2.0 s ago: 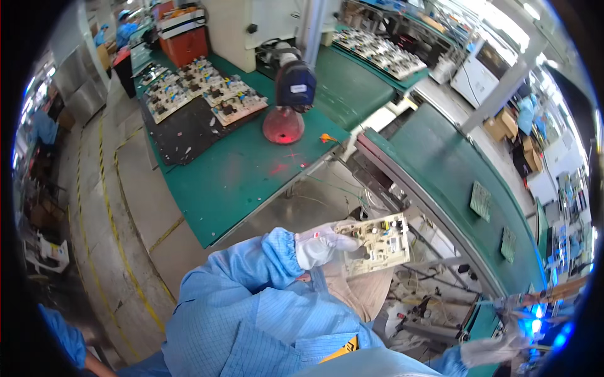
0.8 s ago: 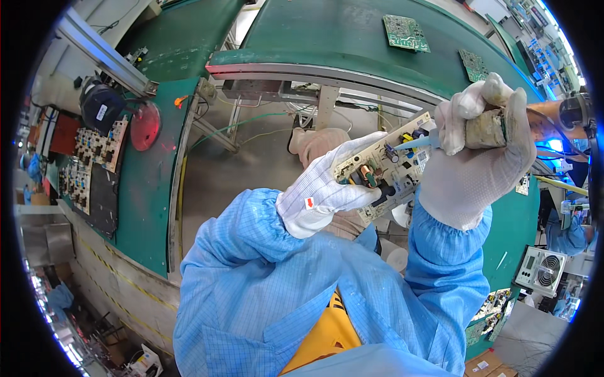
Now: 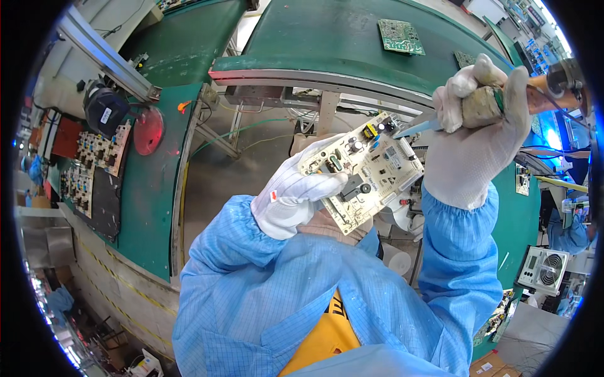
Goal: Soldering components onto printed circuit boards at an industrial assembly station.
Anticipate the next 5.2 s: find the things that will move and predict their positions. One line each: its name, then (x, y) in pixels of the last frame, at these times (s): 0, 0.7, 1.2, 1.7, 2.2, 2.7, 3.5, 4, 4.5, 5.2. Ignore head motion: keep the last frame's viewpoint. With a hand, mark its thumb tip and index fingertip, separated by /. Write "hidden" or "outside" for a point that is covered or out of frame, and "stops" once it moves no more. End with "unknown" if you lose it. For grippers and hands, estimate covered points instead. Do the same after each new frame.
cream circuit board: (363, 172) (367, 183) (364, 180) (362, 178) (350, 169) (337, 154) (155, 71) stops
cream circuit board: (401, 37) (401, 37) (401, 37) (401, 37) (401, 37) (401, 37) (401, 37) (386, 17) (279, 80) (161, 193)
glue dispenser with blue nozzle: (485, 107) (480, 111) (485, 115) (486, 112) (489, 123) (492, 122) (531, 190) (518, 171) (516, 169) (528, 160)
left hand: (343, 182)/(346, 145) (345, 196)/(356, 146) (340, 180)/(347, 144) (338, 175)/(346, 143) (315, 159)/(330, 141) (310, 168)/(313, 137) (222, 37)/(211, 25) (409, 56)/(394, 36) (275, 78)/(288, 64) (156, 193)/(159, 175)
right hand: (529, 86)/(475, 68) (481, 81)/(470, 61) (503, 98)/(482, 71) (513, 90)/(479, 71) (526, 110)/(485, 82) (538, 112)/(507, 90) (557, 189)/(537, 169) (547, 169)/(518, 149) (546, 162)/(521, 145) (554, 149)/(531, 140)

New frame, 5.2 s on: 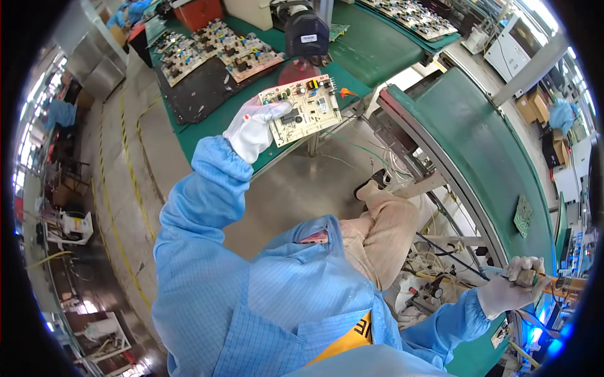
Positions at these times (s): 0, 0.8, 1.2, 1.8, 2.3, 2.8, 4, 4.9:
cream circuit board: (301, 109) (294, 90) (296, 84) (380, 194) (448, 236) (484, 195) (485, 205) (492, 210)
glue dispenser with blue nozzle: (528, 279) (528, 279) (527, 279) (528, 266) (524, 252) (525, 221) (525, 228) (522, 225)
left hand: (288, 106)/(296, 96) (278, 83)/(288, 78) (273, 79)/(285, 69) (361, 177)/(384, 165) (426, 218)/(438, 209) (437, 213)/(446, 196) (432, 223)/(442, 204) (433, 223)/(441, 204)
right hand: (547, 279)/(537, 268) (548, 278)/(536, 266) (547, 279)/(538, 268) (551, 264)/(542, 248) (552, 248)/(540, 233) (557, 218)/(541, 195) (555, 230)/(539, 201) (525, 200)/(538, 196)

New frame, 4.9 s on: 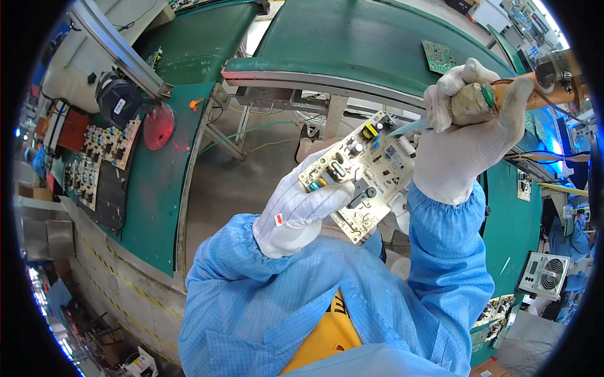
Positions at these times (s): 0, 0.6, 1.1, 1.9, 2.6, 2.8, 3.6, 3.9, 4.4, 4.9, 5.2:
cream circuit board: (363, 176) (358, 177) (349, 167) (310, 125) (170, 58) stops
cream circuit board: hidden hidden hidden hidden (505, 305) (505, 305) (484, 279) (506, 272) (445, 203) (341, 164) (245, 183)
glue dispenser with blue nozzle: (476, 104) (475, 106) (480, 114) (494, 122) (528, 170) (531, 141) (548, 153) stops
left hand: (346, 193)/(353, 156) (338, 190)/(344, 150) (327, 188)/(324, 151) (315, 132)/(326, 112) (187, 57)/(179, 43) (200, 31)/(189, 17) (380, 152)/(404, 152) (392, 196)/(415, 188) (399, 206)/(415, 179) (304, 173)/(312, 148) (238, 181)/(243, 165)
right hand: (451, 81)/(466, 63) (476, 84)/(483, 63) (502, 95)/(473, 75) (542, 118)/(509, 90) (544, 183)/(539, 163) (497, 169)/(508, 153) (477, 272)/(483, 278) (501, 267)/(502, 273) (392, 205)/(417, 198) (497, 240)/(515, 233) (548, 175)/(556, 159)

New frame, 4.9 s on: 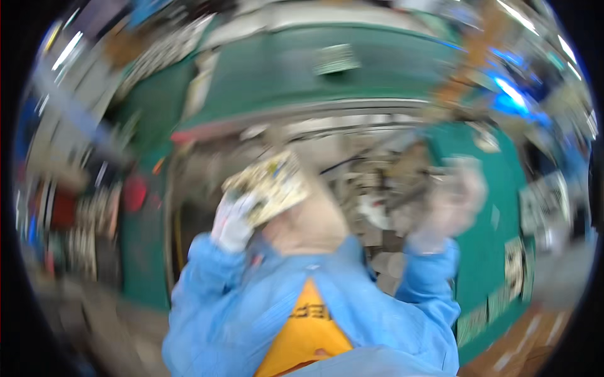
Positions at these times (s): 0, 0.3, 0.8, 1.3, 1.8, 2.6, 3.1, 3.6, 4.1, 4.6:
cream circuit board: (267, 187) (199, 227) (156, 247) (157, 247) (147, 234) (187, 221) (146, 182) (138, 135) (130, 172) (130, 172)
cream circuit board: (336, 59) (336, 59) (336, 59) (336, 59) (336, 59) (336, 59) (336, 59) (336, 59) (336, 59) (303, 46)
glue dispenser with blue nozzle: (442, 106) (442, 106) (446, 99) (446, 104) (450, 100) (441, 109) (465, 121) (458, 118) stops
left hand: (252, 207)/(251, 186) (204, 229)/(205, 217) (162, 241)/(162, 231) (159, 240)/(161, 232) (149, 227)/(151, 218) (209, 199)/(215, 185) (197, 148)/(205, 135) (165, 132)/(152, 128) (242, 90)/(229, 75) (315, 71)/(304, 52)
right hand: (439, 181)/(456, 165) (465, 93)/(465, 73) (458, 66)/(449, 51) (453, 78)/(454, 56) (461, 67)/(451, 53) (467, 79)/(450, 62) (488, 123)/(471, 104) (439, 148)/(433, 141) (396, 154)/(390, 157) (353, 174)/(350, 182)

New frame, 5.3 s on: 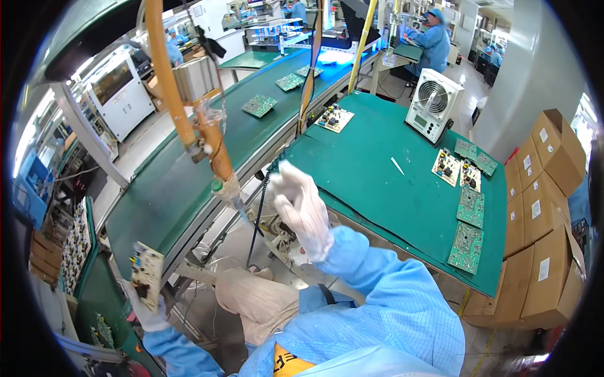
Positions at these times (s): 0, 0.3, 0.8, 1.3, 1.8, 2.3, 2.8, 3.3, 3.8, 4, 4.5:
cream circuit board: (146, 275) (183, 334) outside outside (171, 375) outside (213, 355) (155, 341) (131, 283) hidden hidden
glue dispenser with blue nozzle: (226, 187) (241, 179) (265, 173) (275, 161) (276, 163) (271, 177) (274, 201) (282, 198) (345, 188) (236, 197) (223, 189)
left hand: (137, 285)/(134, 270) (183, 339)/(175, 320) outside outside outside/(165, 375) outside/(169, 366) (216, 335)/(216, 318) (164, 307)/(154, 291) (141, 285)/(130, 276) (123, 288)/(114, 283) (99, 285)/(88, 283)
right hand: (276, 202)/(285, 170) (262, 137)/(251, 126) (265, 147)/(248, 110) (278, 132)/(261, 104) (280, 133)/(264, 103) (275, 137)/(264, 109) (285, 158)/(272, 124) (297, 127)/(280, 116) (378, 154)/(362, 133) (300, 186)/(302, 166) (427, 168)/(437, 163)

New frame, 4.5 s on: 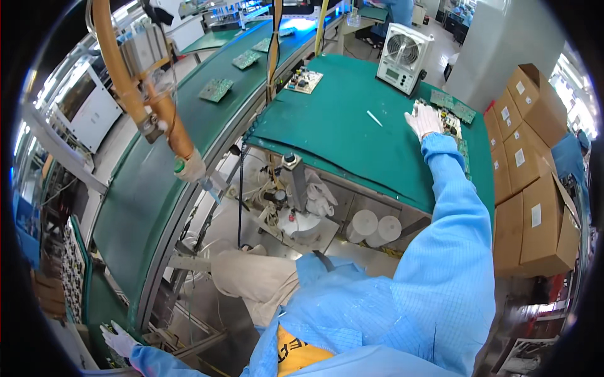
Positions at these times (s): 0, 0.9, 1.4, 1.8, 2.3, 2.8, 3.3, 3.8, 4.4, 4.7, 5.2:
cream circuit board: (425, 115) (422, 102) (342, 176) (223, 330) outside outside outside outside outside outside outside
glue dispenser with blue nozzle: (190, 167) (190, 167) (190, 167) (190, 167) (190, 167) (190, 167) (190, 167) (190, 167) (190, 167) (190, 167) (226, 185)
left hand: (111, 323)/(101, 326) (227, 258)/(226, 241) (318, 280)/(297, 246) (250, 316)/(242, 298) outside outside outside outside outside outside (249, 331)/(244, 314)
right hand: (406, 114)/(414, 109) (409, 119)/(416, 103) (354, 212)/(348, 197) (276, 318)/(250, 317) (290, 304)/(266, 304) (295, 297)/(275, 299) (299, 295)/(279, 296) (301, 293)/(281, 296) (297, 273)/(283, 277) (299, 135)/(302, 97) (204, 151)/(185, 140)

